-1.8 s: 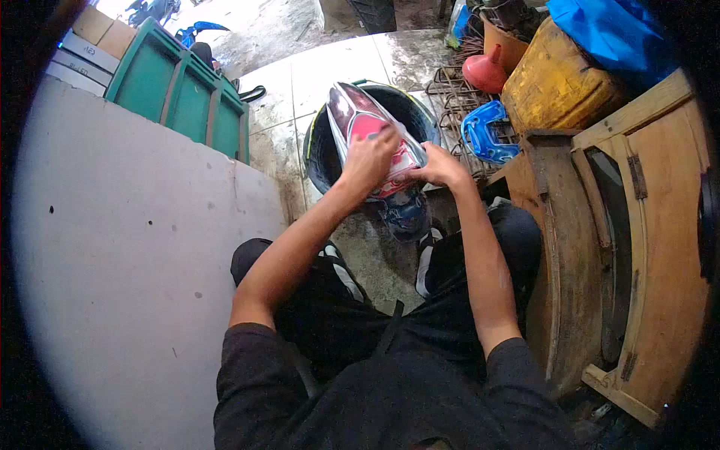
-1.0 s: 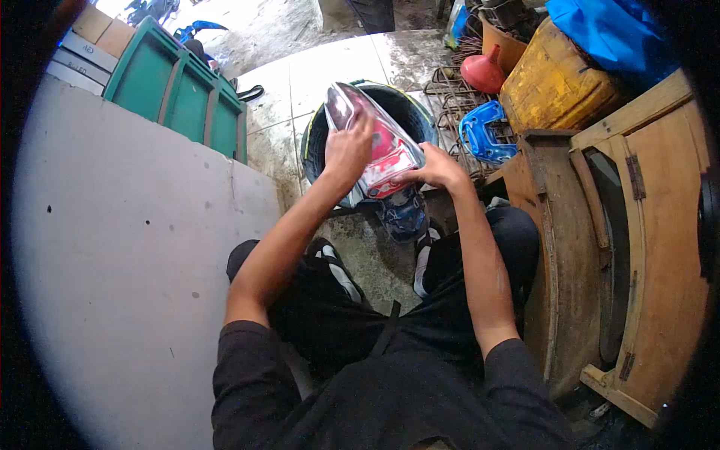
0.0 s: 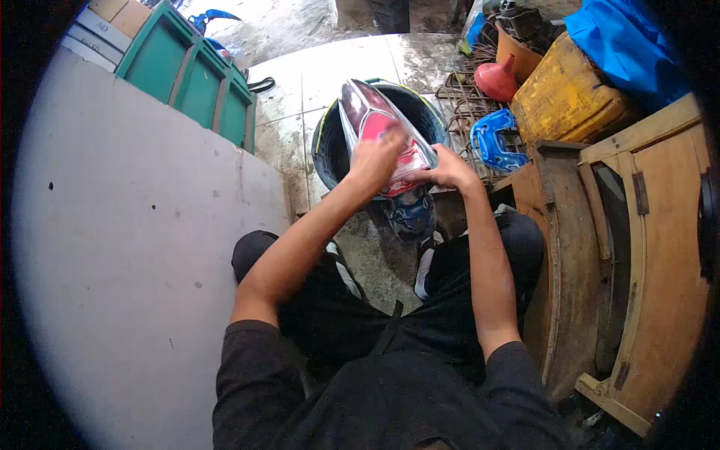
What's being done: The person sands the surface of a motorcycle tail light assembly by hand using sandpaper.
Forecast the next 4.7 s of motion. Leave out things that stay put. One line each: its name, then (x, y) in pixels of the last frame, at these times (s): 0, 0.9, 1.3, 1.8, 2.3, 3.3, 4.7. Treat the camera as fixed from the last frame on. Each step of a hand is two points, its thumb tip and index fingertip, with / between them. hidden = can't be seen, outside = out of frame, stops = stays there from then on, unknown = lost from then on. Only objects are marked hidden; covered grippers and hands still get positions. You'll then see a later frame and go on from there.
small piece of sandpaper: (396, 133) (382, 121) (382, 118) (391, 131) (381, 121) (411, 148) (397, 132)
left hand: (393, 150)/(404, 124) (380, 147)/(382, 124) (389, 139)/(393, 111) (389, 152)/(395, 124) (376, 147)/(383, 123) (407, 165)/(423, 144) (392, 158)/(398, 140)

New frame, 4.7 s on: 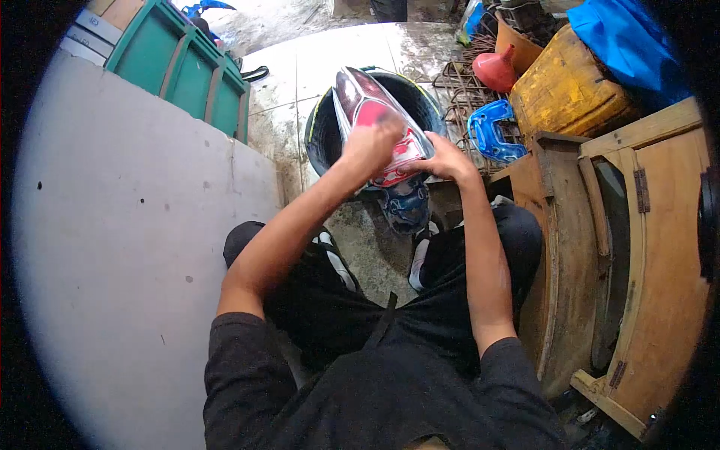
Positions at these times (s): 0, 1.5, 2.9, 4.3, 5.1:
small piece of sandpaper: (393, 120) (377, 107) (409, 140) stops
left hand: (387, 147)/(393, 129) (381, 135)/(384, 105) (385, 161)/(399, 137) (395, 150)/(407, 132) (389, 154)/(395, 133)

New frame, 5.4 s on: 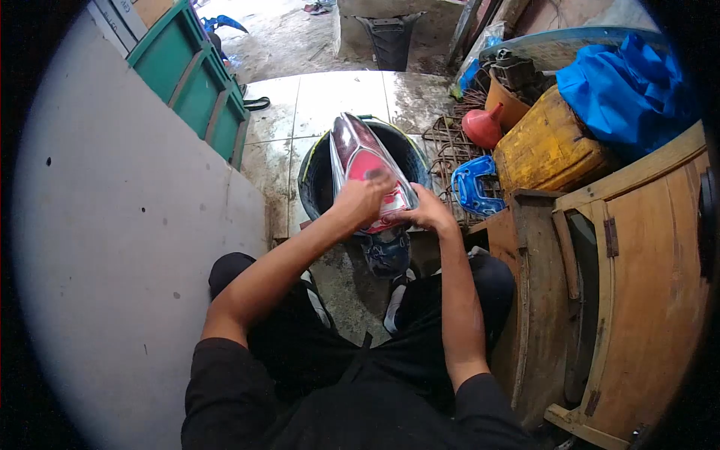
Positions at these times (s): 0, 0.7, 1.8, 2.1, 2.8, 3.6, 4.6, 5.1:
small piece of sandpaper: (387, 179) (367, 164) (387, 193) (386, 190) (358, 151) (387, 176) (374, 154) (380, 160)
left hand: (378, 204)/(390, 180) (364, 191)/(380, 167) (366, 208)/(378, 183) (371, 212)/(389, 186) (359, 176)/(361, 144) (387, 201)/(396, 170) (380, 174)/(381, 147) (384, 180)/(384, 160)

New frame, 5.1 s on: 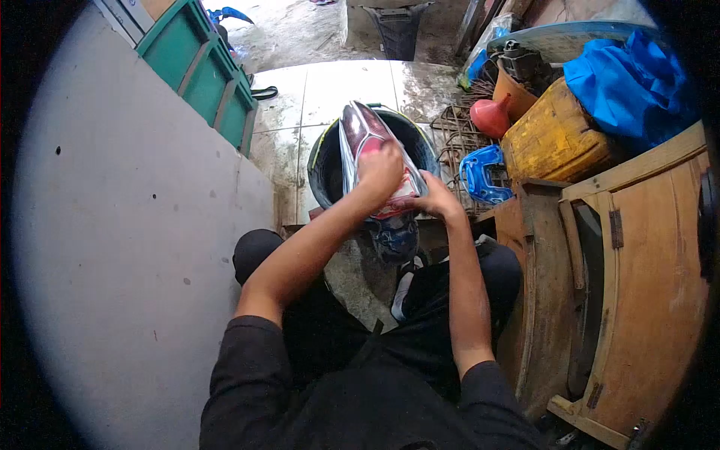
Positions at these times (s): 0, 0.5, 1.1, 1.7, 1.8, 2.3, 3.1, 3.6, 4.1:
small piece of sandpaper: (389, 147) (388, 149) (368, 141) (374, 158) (368, 157) (377, 165) (394, 174) (393, 182) (379, 193)
left hand: (393, 167)/(393, 147) (391, 168)/(394, 146) (372, 163)/(373, 135) (380, 180)/(373, 156) (379, 179)/(371, 155) (383, 192)/(378, 165) (384, 190)/(398, 162) (393, 209)/(399, 182) (387, 218)/(389, 196)
right hand: (401, 204)/(415, 173) (400, 205)/(415, 175) (399, 205)/(415, 174) (399, 203)/(419, 172) (399, 205)/(418, 172) (399, 203)/(418, 175) (400, 206)/(421, 172) (397, 204)/(417, 173) (426, 168)/(421, 180)

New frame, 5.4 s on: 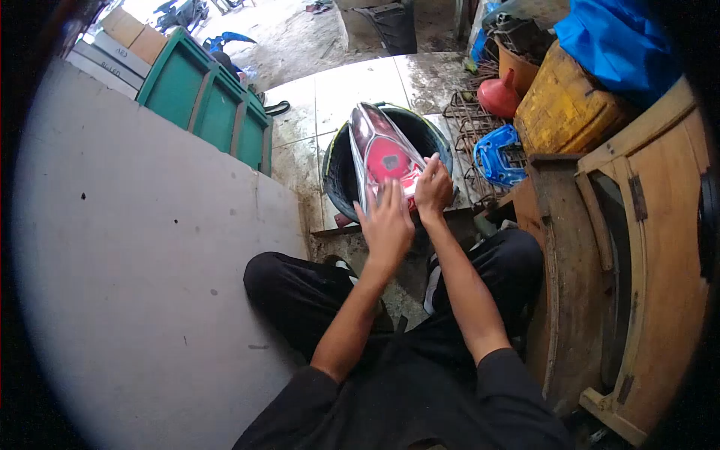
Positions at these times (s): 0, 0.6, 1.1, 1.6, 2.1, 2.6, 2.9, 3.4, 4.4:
small piece of sandpaper: (390, 184) (380, 202) (381, 201) (377, 197) (375, 187) (377, 176) (387, 194) (389, 199) (390, 190)
left hand: (403, 201)/(393, 180) (383, 217)/(386, 200) (386, 218)/(388, 200) (388, 216)/(381, 196) (376, 203)/(382, 186) (383, 194)/(381, 174) (401, 216)/(392, 193) (402, 218)/(391, 195) (405, 216)/(395, 190)

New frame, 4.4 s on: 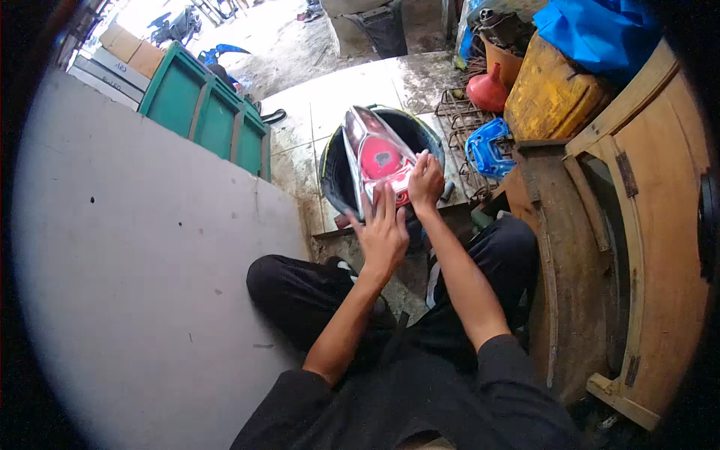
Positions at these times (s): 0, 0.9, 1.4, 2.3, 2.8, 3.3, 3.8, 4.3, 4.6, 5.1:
small piece of sandpaper: (382, 187) (371, 200) (379, 181) (371, 185) (383, 194) (380, 193) (368, 189) (380, 195) (365, 190) (361, 189)
left hand: (399, 211)/(388, 186) (373, 208)/(377, 196) (392, 195)/(382, 179) (387, 193)/(370, 181) (394, 201)/(382, 186) (389, 204)/(380, 186) (375, 204)/(375, 188) (377, 213)/(386, 197) (366, 210)/(374, 192) (364, 207)/(369, 191)

